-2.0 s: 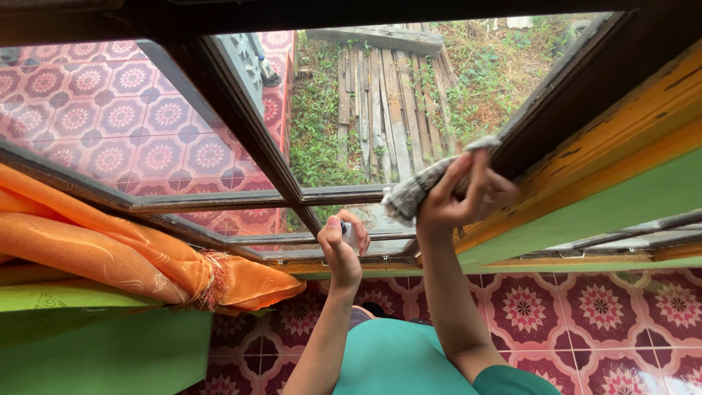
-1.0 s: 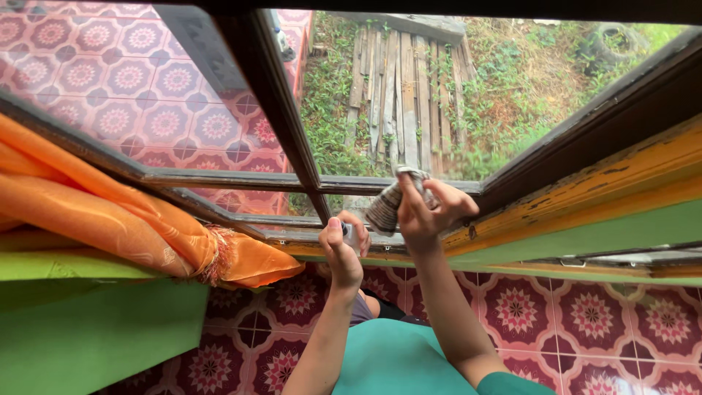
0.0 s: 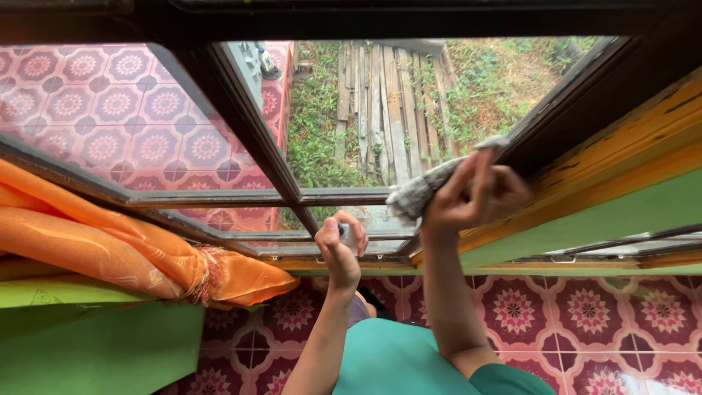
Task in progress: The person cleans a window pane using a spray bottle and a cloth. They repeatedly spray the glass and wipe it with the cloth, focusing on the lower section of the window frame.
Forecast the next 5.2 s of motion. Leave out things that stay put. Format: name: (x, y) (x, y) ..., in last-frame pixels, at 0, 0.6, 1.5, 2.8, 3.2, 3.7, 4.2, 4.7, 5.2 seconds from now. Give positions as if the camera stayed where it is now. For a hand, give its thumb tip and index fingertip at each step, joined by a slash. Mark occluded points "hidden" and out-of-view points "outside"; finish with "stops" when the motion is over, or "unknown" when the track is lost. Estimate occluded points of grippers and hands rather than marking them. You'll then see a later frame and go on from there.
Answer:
grey striped cloth: (426, 187) (439, 182) (378, 196) (311, 202) (254, 213) (264, 214) (288, 209) (321, 202) (317, 216)
small spray bottle: (344, 233) (346, 225) (309, 223) (248, 263) (247, 265) (252, 265) (262, 263) (276, 256) (270, 241)
left hand: (327, 220)/(356, 237) (326, 213)/(355, 229) (289, 209)/(320, 227) (231, 252)/(264, 265) (226, 255)/(262, 267) (232, 256)/(268, 269) (243, 251)/(276, 266) (258, 244)/(290, 259) (253, 228)/(287, 240)
right hand: (473, 159)/(485, 150) (475, 155)/(479, 154) (405, 170)/(405, 170) (328, 173)/(327, 173) (268, 178)/(258, 174) (271, 186)/(264, 182) (296, 182)/(295, 181) (333, 173)/(332, 168) (327, 194)/(316, 192)

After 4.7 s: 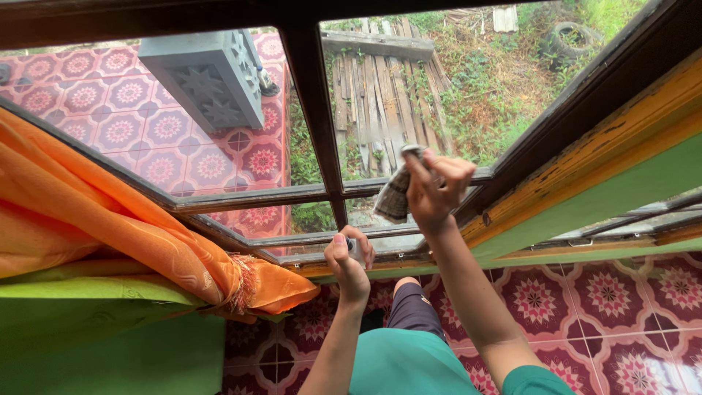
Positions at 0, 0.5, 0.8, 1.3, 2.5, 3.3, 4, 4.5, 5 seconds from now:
grey striped cloth: (397, 190) (390, 205) (395, 204) (380, 184) (356, 192) (354, 179) (396, 166) (483, 151) (462, 153)
small spray bottle: (352, 248) (363, 227) (356, 236) (348, 237) (326, 244) (330, 241) (354, 231) (391, 210) (420, 207)
left hand: (337, 237)/(363, 251) (353, 213)/(373, 227) (339, 223)/(366, 236) (330, 225)/(358, 237) (306, 231)/(337, 243) (311, 229)/(342, 241) (334, 216)/(361, 230) (378, 196)/(399, 213) (409, 193)/(428, 211)
right hand: (406, 161)/(407, 156) (397, 184)/(390, 182) (402, 179)/(402, 176) (386, 153)/(389, 149) (359, 162)/(351, 159) (368, 143)/(367, 131) (412, 133)/(418, 117) (524, 119)/(540, 104) (481, 120)/(488, 109)

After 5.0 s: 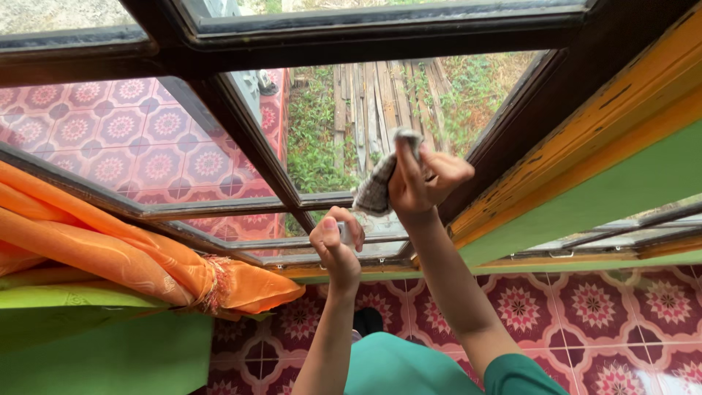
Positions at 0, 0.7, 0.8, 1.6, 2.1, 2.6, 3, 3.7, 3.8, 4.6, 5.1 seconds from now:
grey striped cloth: (381, 180) (434, 180) (433, 187) (419, 160) (421, 152) (434, 136) (451, 121) (466, 118) (464, 119) (466, 125) (446, 117)
small spray bottle: (342, 232) (393, 200) (399, 196) (374, 218) (369, 218) (366, 211) (349, 207) (355, 198) (358, 196) (363, 172) (333, 146)
left hand: (327, 218)/(354, 235) (385, 184)/(402, 208) (392, 180)/(409, 201) (356, 207)/(384, 222) (351, 202)/(380, 221) (345, 197)/(377, 213) (324, 193)/(358, 210) (334, 183)/(366, 201) (339, 180)/(370, 200) (343, 150)/(374, 175) (314, 133)/(346, 143)
right hand: (402, 147)/(404, 137) (467, 146)/(470, 137) (464, 154)/(467, 145) (457, 121)/(458, 106) (453, 108)/(461, 84) (488, 85)/(510, 55) (513, 71)/(535, 43) (529, 70)/(548, 46) (522, 72)/(542, 47) (517, 70)/(547, 46) (516, 62)/(535, 38)

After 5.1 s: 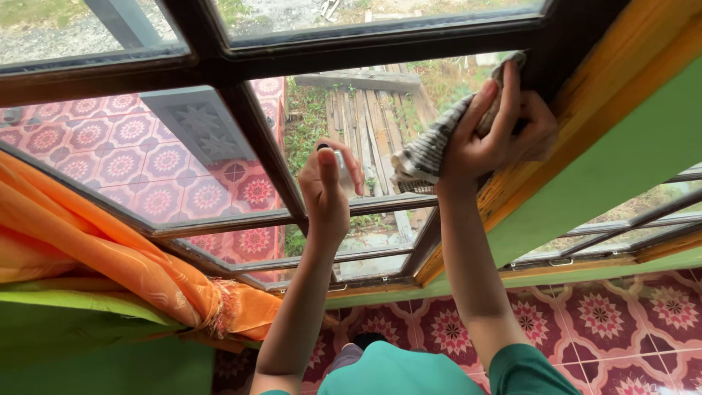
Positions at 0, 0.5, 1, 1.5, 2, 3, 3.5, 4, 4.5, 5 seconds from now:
grey striped cloth: (438, 138) (388, 144) (296, 156) (283, 162) (399, 140) (247, 174) (253, 179) (248, 177) (242, 173) (347, 151)
small spray bottle: (339, 168) (280, 180) (252, 193) (219, 217) (229, 214) (221, 224) (229, 230) (232, 227) (234, 229) (249, 228)
left hand: (323, 157)/(349, 165) (258, 175)/(296, 174) (229, 183)/(273, 196) (188, 207)/(237, 212) (199, 207)/(249, 214) (191, 215)/(241, 221) (197, 219)/(245, 228) (204, 220)/(250, 227) (206, 220)/(252, 226) (218, 217)/(263, 227)
right hand: (494, 90)/(508, 69) (434, 100)/(439, 75) (323, 107)/(319, 86) (302, 107)/(297, 88) (439, 92)/(431, 84) (246, 138)/(245, 130) (260, 132)/(253, 120) (257, 127)/(244, 115) (249, 128)/(238, 115) (396, 93)/(391, 78)

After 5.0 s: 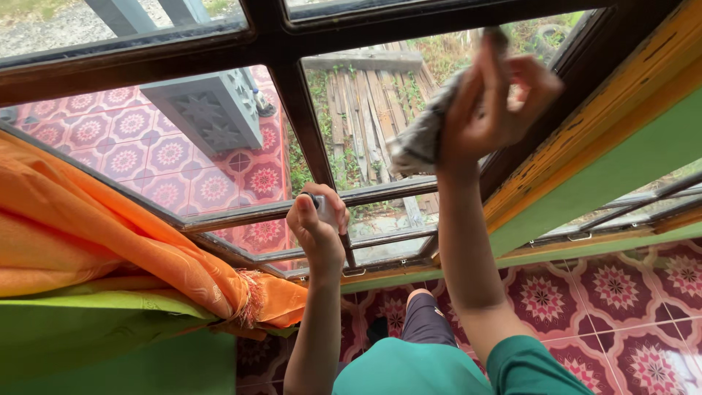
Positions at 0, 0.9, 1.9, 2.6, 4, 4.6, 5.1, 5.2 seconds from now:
grey striped cloth: (430, 123) (490, 107) (484, 103) (391, 132) (477, 117) (417, 170) (465, 148) (488, 134)
small spray bottle: (322, 210) (359, 192) (348, 198) (330, 205) (336, 194) (338, 203) (353, 201) (356, 203)
left hand: (296, 200)/(332, 208) (340, 181)/(370, 194) (322, 187)/(356, 198) (303, 196)/(341, 204) (312, 182)/(347, 198) (316, 190)/(348, 206) (332, 186)/(362, 204) (334, 187)/(365, 205)
right hand: (487, 56)/(490, 39) (568, 41)/(597, 15) (562, 50)/(588, 26) (411, 85)/(418, 72) (536, 75)/(546, 48) (449, 135)/(450, 125) (506, 111)/(510, 99) (537, 91)/(541, 78)

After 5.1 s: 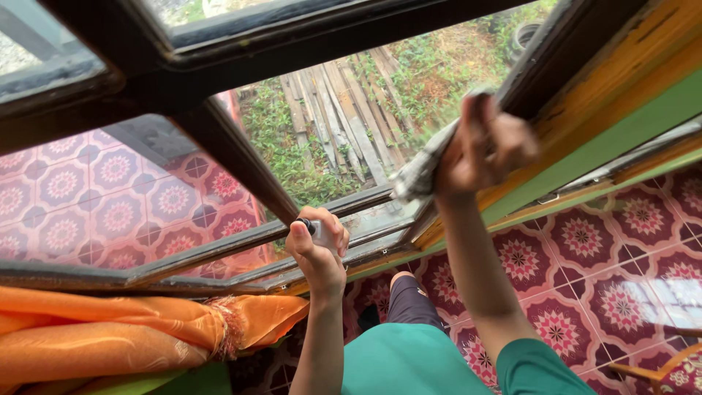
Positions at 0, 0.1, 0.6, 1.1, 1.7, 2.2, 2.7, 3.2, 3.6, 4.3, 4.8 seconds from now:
grey striped cloth: (429, 158) (451, 142) (429, 176) (420, 196) (423, 167) (384, 151) (297, 203) (304, 212) (373, 179) (380, 180) (306, 236)
small spray bottle: (319, 233) (322, 234) (329, 231) (324, 238) (318, 242) (303, 254) (283, 275) (277, 288) (296, 271) (299, 268) (287, 280)
left hand: (292, 224)/(330, 231) (294, 225)/(333, 231) (302, 222)/(339, 231) (300, 228)/(334, 235) (297, 236)/(332, 242) (274, 248)/(312, 250) (254, 275)/(296, 269) (245, 292)/(290, 280) (266, 269)/(307, 266) (272, 263)/(311, 262) (259, 278)/(302, 273)
right hand: (466, 112)/(468, 100) (496, 88)/(499, 75) (467, 127)/(469, 121) (441, 161)/(442, 160) (456, 128)/(460, 119) (438, 89)/(445, 67) (300, 160)/(295, 142) (308, 162)/(301, 157) (405, 124)/(403, 108) (424, 132)/(429, 116) (306, 200)/(293, 199)

